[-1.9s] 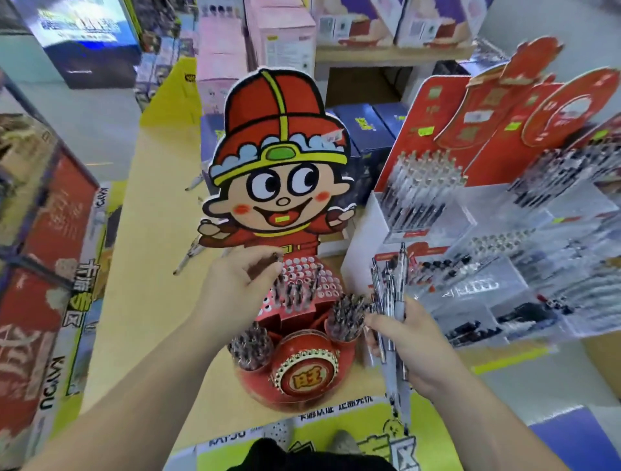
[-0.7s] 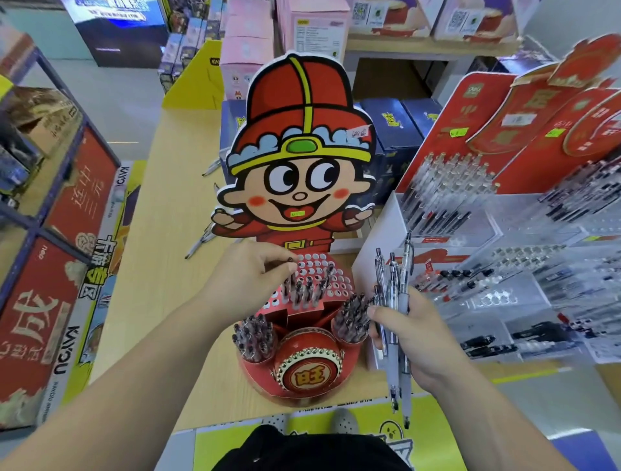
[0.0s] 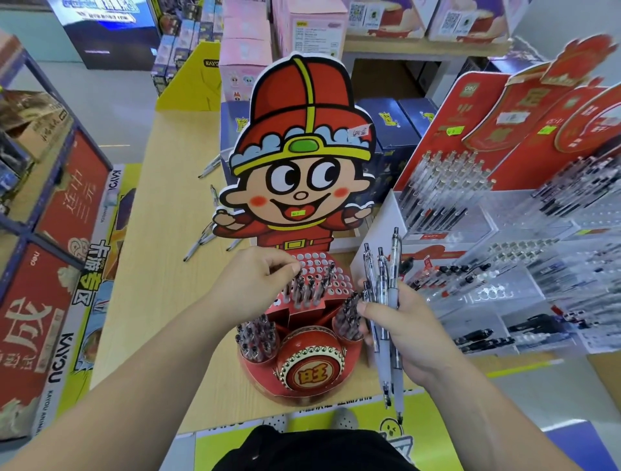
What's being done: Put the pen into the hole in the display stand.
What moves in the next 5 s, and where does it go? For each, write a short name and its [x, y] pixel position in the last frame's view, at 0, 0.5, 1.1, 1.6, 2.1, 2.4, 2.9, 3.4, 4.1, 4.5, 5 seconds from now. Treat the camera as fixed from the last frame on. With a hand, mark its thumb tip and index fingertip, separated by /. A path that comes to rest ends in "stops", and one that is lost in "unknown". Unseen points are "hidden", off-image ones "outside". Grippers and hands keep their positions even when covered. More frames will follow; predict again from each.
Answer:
bunch of grey pens: [385, 320] [388, 319] [389, 319] [399, 313] [401, 311] [406, 307] [400, 305] [401, 307] [398, 314] [402, 313] [406, 314]
grey pen with dark clicker: hidden hidden [378, 319] [390, 313] [369, 292] [331, 236] [308, 266] [308, 274] [316, 280] hidden hidden
grey pen with dark clicker: hidden hidden hidden hidden hidden hidden hidden hidden hidden [382, 279] [365, 249]
left hand: [296, 263]/[296, 277] [303, 264]/[303, 277] [369, 281]/[372, 272] [378, 280]/[379, 291] [350, 257]/[357, 250] [307, 203]/[311, 196] [309, 246]/[310, 244] [311, 259]/[310, 258] [323, 235]/[327, 238] [376, 249]/[383, 254] [347, 216]/[349, 215]
right hand: [356, 306]/[357, 292] [359, 307]/[359, 293] [362, 296]/[358, 281] [372, 294]/[367, 272] [373, 287]/[365, 276] [381, 278]/[376, 274] [374, 285]/[373, 284] [377, 284]/[375, 284] [373, 290]/[369, 289] [370, 292]/[377, 294] [375, 300]/[370, 300]

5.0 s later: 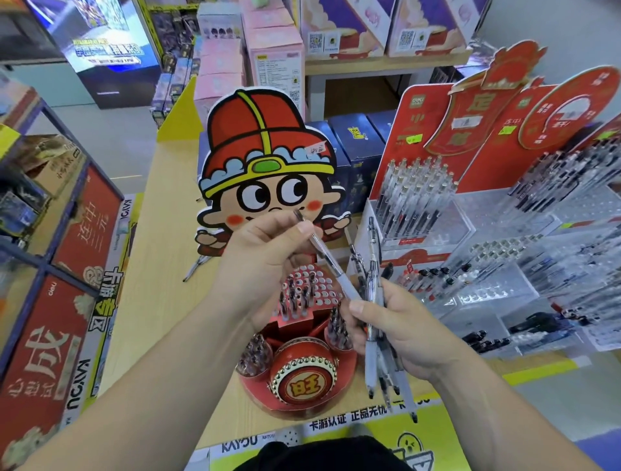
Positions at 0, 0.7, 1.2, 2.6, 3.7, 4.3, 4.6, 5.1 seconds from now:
bunch of grey pens: [377, 319] [390, 320] [398, 323] [368, 315] [381, 296] [509, 275] [575, 255] [565, 239]
grey pen with dark clicker: [329, 258] [294, 271] [298, 285] hidden hidden hidden hidden hidden
clear pen with pale clicker: hidden hidden hidden [351, 295] [335, 283] [466, 257] [504, 245] [487, 164]
left hand: [309, 228]/[312, 227] [299, 257]/[296, 254] [304, 277]/[299, 276] [345, 269]/[346, 275] [334, 295]/[335, 282] [462, 263]/[484, 252] [496, 215]/[512, 211] [489, 136]/[487, 139]
right hand: [346, 307]/[345, 308] [359, 303]/[353, 292] [367, 304]/[361, 293] [336, 293]/[333, 285] [353, 272]/[349, 270] [473, 250]/[475, 262] [538, 232]/[536, 237] [535, 228]/[532, 228]

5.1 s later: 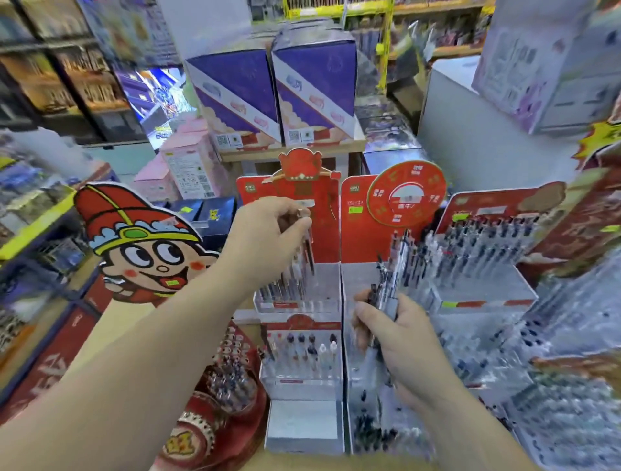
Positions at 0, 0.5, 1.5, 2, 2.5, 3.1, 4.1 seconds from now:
bunch of grey pens: [386, 316] [392, 317] [382, 322] [384, 324] [387, 327] [391, 335] [373, 351]
clear pen with pale clicker: [308, 239] [309, 241] [309, 258] [308, 260] [307, 255] [310, 256] [310, 247]
left hand: [304, 216]/[307, 218] [309, 223]/[313, 214] [322, 234]/[321, 229] [315, 237]/[302, 240] [316, 232]/[302, 227] [307, 231]/[310, 231] [335, 275]/[334, 287]
right hand: [358, 302]/[355, 302] [365, 308]/[361, 303] [358, 307]/[355, 302] [360, 308]/[357, 303] [362, 310]/[359, 305] [366, 316]/[363, 312] [347, 328]/[344, 324]

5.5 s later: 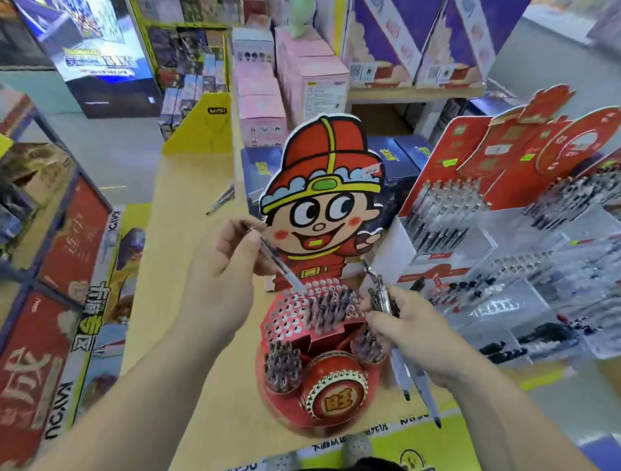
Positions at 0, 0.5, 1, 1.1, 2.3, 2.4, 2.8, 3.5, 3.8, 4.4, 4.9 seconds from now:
bunch of grey pens: [394, 335] [399, 323] [396, 319] [396, 321] [397, 338] [397, 339] [395, 336] [393, 340] [396, 339] [393, 339] [366, 325]
grey pen with dark clicker: [277, 260] [291, 288] [296, 291] [295, 293] [307, 307] [307, 307] [307, 307] [306, 308] [307, 306] stops
left hand: [247, 234]/[267, 232] [281, 275]/[292, 274] [283, 282]/[298, 278] [282, 283]/[296, 279] [309, 290]/[313, 293] [310, 286]/[313, 292] [312, 288]/[312, 295] [306, 297]/[314, 294] [307, 294]/[315, 293] [305, 291]/[317, 289] [353, 276]/[345, 270]
right hand: [366, 310]/[362, 309] [373, 301]/[371, 300] [376, 299]/[370, 295] [376, 301]/[369, 296] [376, 315]/[370, 311] [374, 314]/[369, 310] [373, 313]/[369, 310] [371, 318]/[365, 314] [373, 317]/[367, 313] [368, 315]/[366, 313] [320, 310]/[325, 288]

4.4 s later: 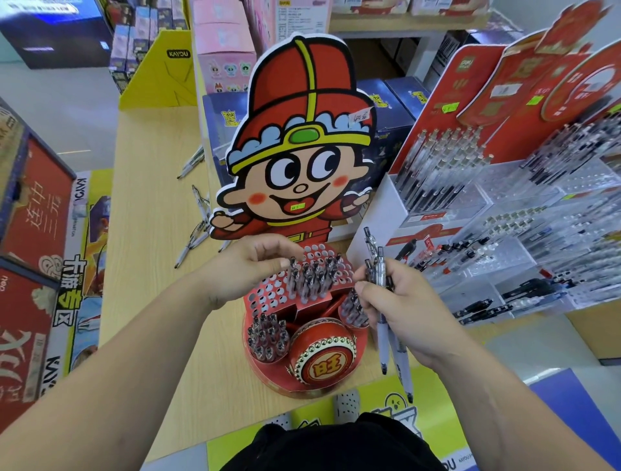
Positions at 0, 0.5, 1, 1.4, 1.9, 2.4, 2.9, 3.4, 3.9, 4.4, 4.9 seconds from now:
bunch of grey pens: [384, 308] [355, 297] [377, 285] [407, 276] [414, 277] [414, 280] [410, 280] [404, 279] [402, 278] [399, 236] [395, 242]
grey pen with dark clicker: hidden [335, 265] [334, 247] [307, 208] [302, 253] [301, 267] [305, 273] [308, 274] [306, 272] hidden hidden
left hand: [289, 261]/[302, 258] [340, 244]/[331, 237] [328, 227]/[332, 225] [284, 181]/[292, 167] [302, 234]/[303, 224] [303, 248]/[305, 244] [309, 254]/[304, 257] [313, 259]/[303, 260] [306, 251]/[310, 255] [380, 250]/[374, 237] [381, 254]/[378, 253]
right hand: [358, 284]/[356, 282] [305, 283]/[310, 258] [337, 259]/[345, 260] [383, 229]/[381, 248] [391, 233]/[391, 248] [391, 237]/[391, 252] [387, 243]/[387, 251] [383, 242]/[380, 251] [383, 239]/[378, 248] [412, 182]/[398, 202] [397, 194]/[386, 194]

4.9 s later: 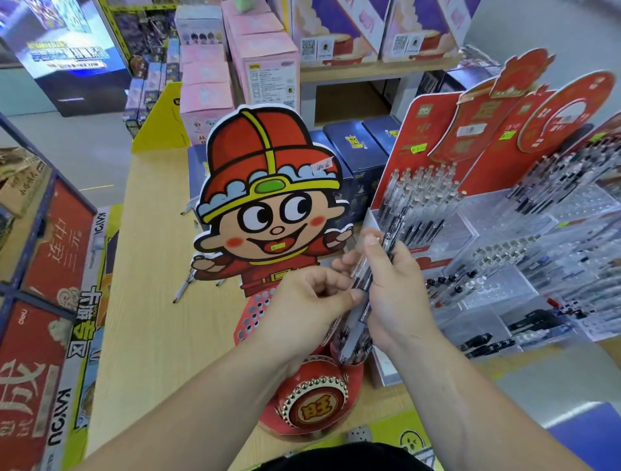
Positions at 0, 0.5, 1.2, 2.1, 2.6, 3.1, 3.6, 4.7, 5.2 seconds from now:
bunch of grey pens: [371, 282] [380, 277] [502, 253] [600, 248] [595, 256] [570, 271] [487, 314] [395, 296] [385, 299]
clear pen with pale clicker: [355, 286] [329, 264] [451, 262] [463, 192] [458, 201] [452, 188] [452, 188] hidden hidden
grey pen with dark clicker: hidden hidden hidden hidden hidden hidden [438, 266] [296, 299] [300, 305]
left hand: [356, 295]/[353, 293] [322, 284]/[319, 281] [457, 247]/[468, 206] [471, 183]/[468, 168] [459, 182]/[460, 167] [548, 208]/[543, 214] [433, 253]/[443, 265] [296, 287]/[295, 288] [302, 289]/[296, 299]
right hand: [370, 234]/[360, 234] [372, 235]/[365, 252] [466, 236]/[470, 235] [565, 235]/[577, 236] [561, 239]/[571, 240] [532, 258]/[533, 252] [457, 269]/[433, 300] [371, 265]/[365, 279] [363, 267]/[355, 282]

